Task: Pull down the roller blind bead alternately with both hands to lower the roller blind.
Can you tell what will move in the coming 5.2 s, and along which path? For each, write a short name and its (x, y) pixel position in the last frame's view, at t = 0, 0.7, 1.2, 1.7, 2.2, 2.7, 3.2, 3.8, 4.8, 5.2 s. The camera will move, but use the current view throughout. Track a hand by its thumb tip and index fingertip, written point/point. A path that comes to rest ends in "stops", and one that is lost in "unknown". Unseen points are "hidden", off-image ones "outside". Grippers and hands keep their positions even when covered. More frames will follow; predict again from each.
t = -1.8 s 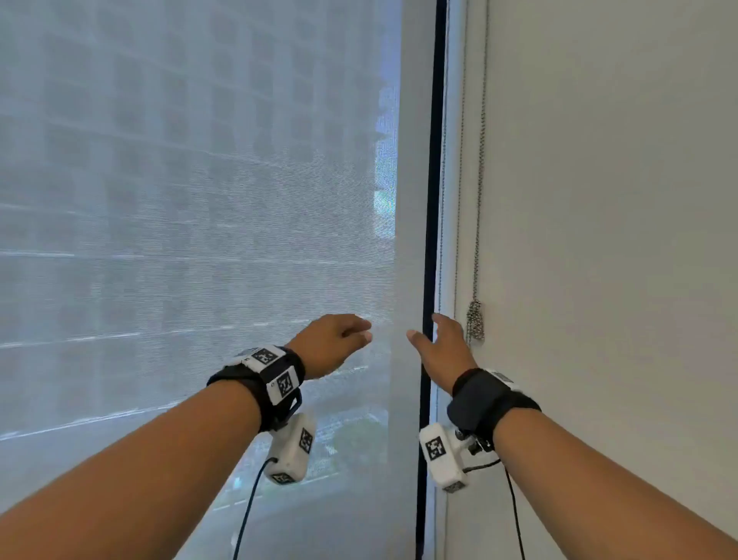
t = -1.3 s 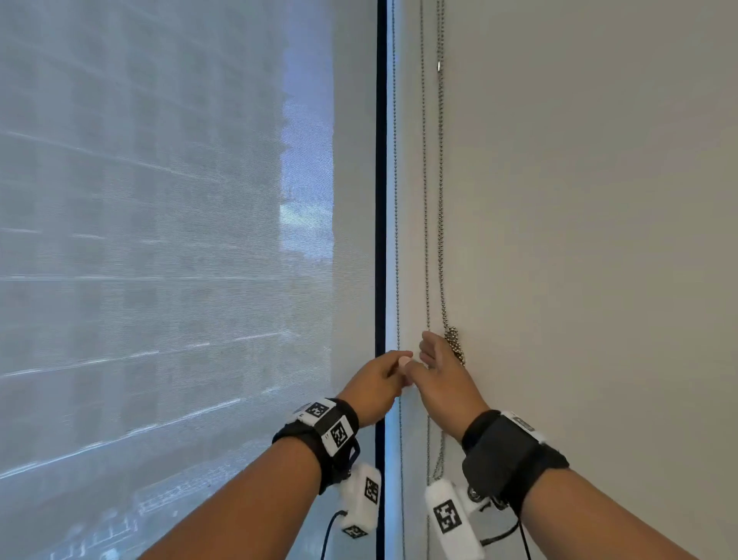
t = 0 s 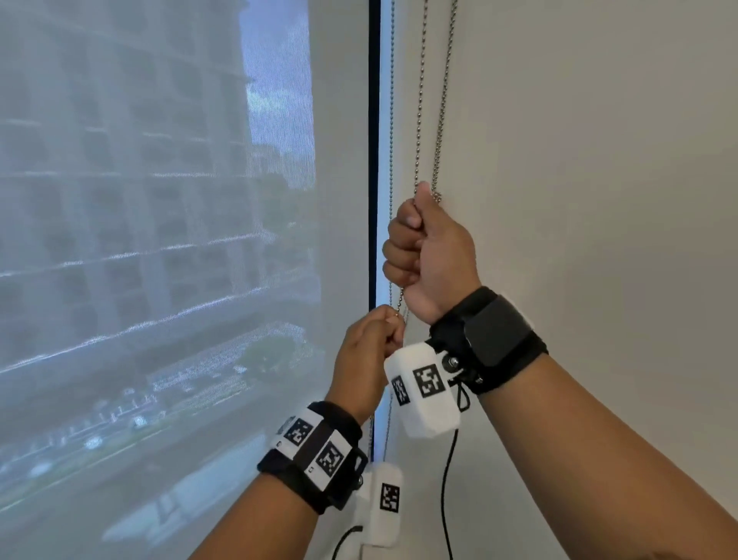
metal bead chain: (411, 248) (441, 253) (406, 244) (429, 233) (424, 221) (397, 187) (415, 180) (432, 165) (414, 147) (418, 98)
gray roller blind: (184, 260) (189, 257) (192, 252) (192, 237) (177, 212) (162, 195) (165, 187) (166, 135) (146, 66) outside
left hand: (387, 325)/(388, 347) (417, 167)/(446, 190) (400, 217)/(390, 255) (397, 281)/(414, 314) (407, 120)/(445, 155) (397, 142)/(388, 187) (413, 198)/(425, 218) (420, 73)/(457, 131) (396, 150)/(436, 188) outside/(445, 27)
right hand: (422, 188)/(419, 230) (431, 261)/(446, 304) (431, 203)/(393, 218) (446, 134)/(453, 188) (418, 229)/(429, 278) (423, 228)/(398, 216) (446, 47)/(445, 97) (438, 159)/(439, 205) outside/(469, 45) (424, 94)/(433, 153)

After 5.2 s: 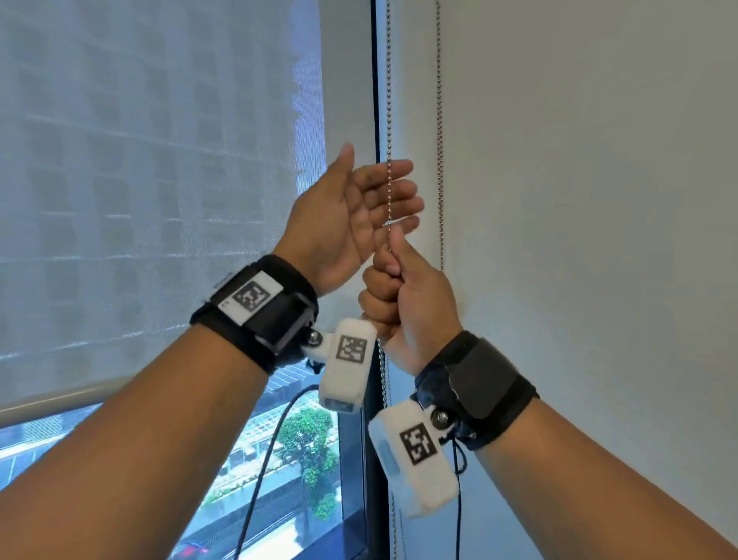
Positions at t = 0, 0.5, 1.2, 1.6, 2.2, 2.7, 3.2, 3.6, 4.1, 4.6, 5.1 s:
metal bead chain: (389, 231) (376, 226) (403, 207) (392, 213) (402, 188) (403, 159) (382, 181) (401, 184) (409, 128) (393, 147) (401, 165)
gray roller blind: (184, 185) (165, 165) (176, 98) (174, 71) (180, 50) (167, 6) outside outside outside outside outside
left hand: (351, 152)/(406, 179) (375, 183)/(364, 216) (361, 182)/(406, 204) (394, 154)/(401, 186) (387, 239)/(408, 246) (378, 85)/(418, 125) (382, 178)/(384, 195) unknown
right hand: (393, 228)/(401, 274) (413, 190)/(381, 203) (413, 172)/(413, 214) (383, 248)/(375, 271) (426, 69)/(428, 110) (409, 132)/(414, 178) (423, 129)/(397, 155) (415, 77)/(416, 111) (418, 121)/(424, 164) (429, 116)/(414, 128) (419, 58)/(422, 83)

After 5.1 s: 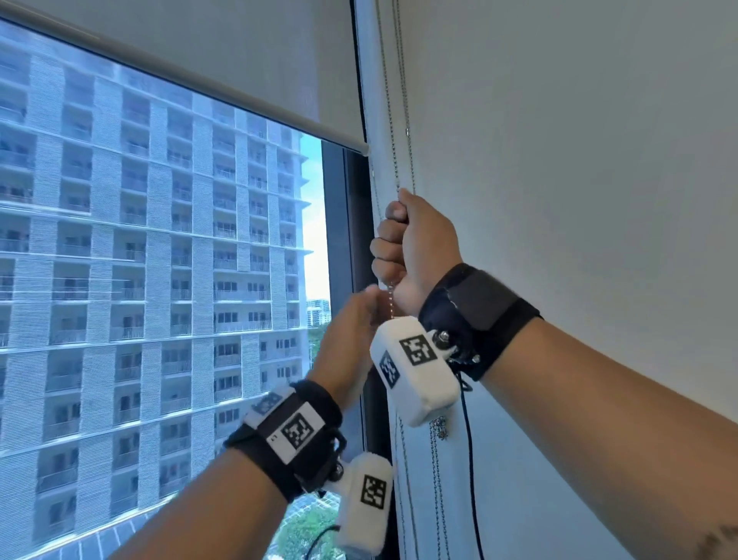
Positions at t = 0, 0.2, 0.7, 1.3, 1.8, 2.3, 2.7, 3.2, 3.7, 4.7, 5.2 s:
metal bead chain: (392, 283) (399, 261) (385, 261) (391, 261) (391, 240) (369, 251) (401, 256) (396, 239) (371, 238) (392, 209) (373, 195)
gray roller blind: (219, 50) (228, 47) (275, 54) (306, 44) (324, 40) (336, 36) (349, 28) (346, 12) outside outside outside
left hand: (384, 294)/(406, 311) (356, 233)/(399, 256) (383, 218)/(395, 233) (388, 286)/(400, 302) (367, 191)/(395, 208) (369, 225)/(376, 226) (403, 267)/(406, 283) (374, 189)/(403, 216) (369, 221)/(377, 233) (385, 155)/(405, 181) (376, 201)/(380, 205)
right hand: (401, 198)/(405, 221) (406, 205)/(411, 231) (382, 267)/(386, 295) (391, 180)/(387, 201) (394, 214)/(398, 237) (399, 248)/(390, 256) (399, 176)/(399, 197) (398, 215)/(401, 237) (410, 221)/(404, 235) (396, 213)/(400, 236) (393, 184)/(379, 196)

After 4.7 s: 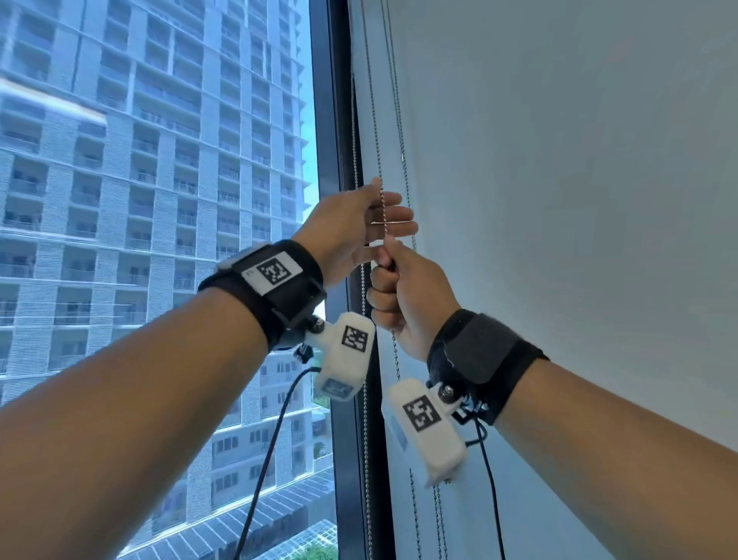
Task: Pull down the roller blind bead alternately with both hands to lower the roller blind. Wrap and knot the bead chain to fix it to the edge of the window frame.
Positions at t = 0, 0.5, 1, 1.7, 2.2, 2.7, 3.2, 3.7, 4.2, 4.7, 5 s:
metal bead chain: (385, 237) (366, 222) (380, 225) (365, 294) (359, 359) (369, 480) outside outside outside (321, 512) (314, 507)
left hand: (377, 182)/(398, 207) (369, 228)/(372, 232) (383, 240)/(383, 253) (365, 303)/(378, 322) (359, 368)/(375, 390) (367, 487)/(385, 504) outside outside outside outside (317, 556)/(326, 528)
right hand: (390, 240)/(394, 264) (386, 211)/(373, 222) (373, 175)/(370, 177) (359, 269)/(359, 275) (340, 333)/(350, 347) (368, 412)/(355, 439) outside outside outside (323, 503)/(319, 507) (310, 469)/(307, 473)

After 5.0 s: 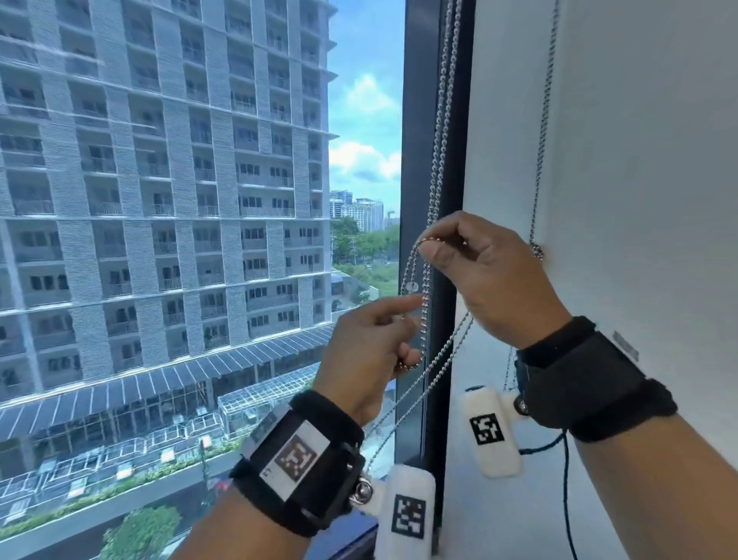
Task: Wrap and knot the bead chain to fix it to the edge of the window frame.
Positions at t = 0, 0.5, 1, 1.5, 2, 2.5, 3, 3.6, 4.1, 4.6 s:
metal bead chain: (422, 283) (425, 270) (424, 258) (424, 253) (426, 260) (424, 248) (442, 258) (424, 259) (428, 315) (432, 345)
left hand: (418, 324)/(426, 305) (446, 298)/(423, 262) (426, 303)/(422, 308) (393, 286)/(415, 283) (405, 291)/(403, 308) (337, 254)/(352, 273) (355, 285)/(365, 307) (359, 321)/(339, 381) (400, 406)/(382, 420) (403, 323)/(445, 295)
right hand: (426, 245)/(421, 249) (433, 275)/(433, 271) (412, 264)/(422, 295) (415, 261)/(436, 291) (424, 265)/(446, 295) (438, 262)/(458, 289) (425, 271)/(441, 304) (421, 276)/(443, 302) (425, 277)/(413, 313) (405, 346)/(411, 357)

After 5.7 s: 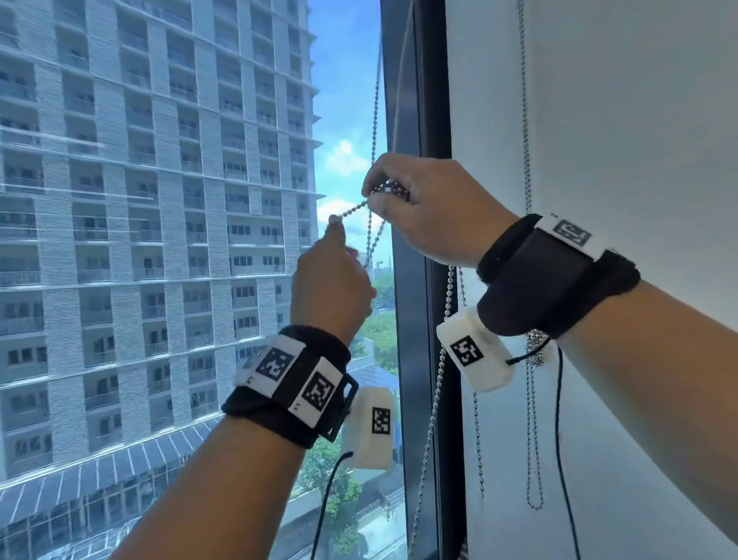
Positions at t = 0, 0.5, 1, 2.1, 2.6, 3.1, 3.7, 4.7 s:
metal bead chain: (383, 196) (399, 234) (399, 251) (437, 270) (450, 313) (470, 318) (474, 323) (441, 341)
left hand: (342, 257)/(349, 226) (415, 243)/(419, 249) (402, 274)/(420, 271) (384, 276)/(398, 293) (438, 358)/(432, 365) (459, 386)/(454, 400) (461, 519)/(433, 513) (441, 482)/(428, 509)
right hand: (375, 190)/(370, 196) (408, 239)/(411, 234) (402, 258)/(396, 265) (442, 299)/(432, 298) (453, 319)/(449, 328) (470, 320)/(466, 326) (471, 322)/(467, 322) (442, 356)/(436, 351)

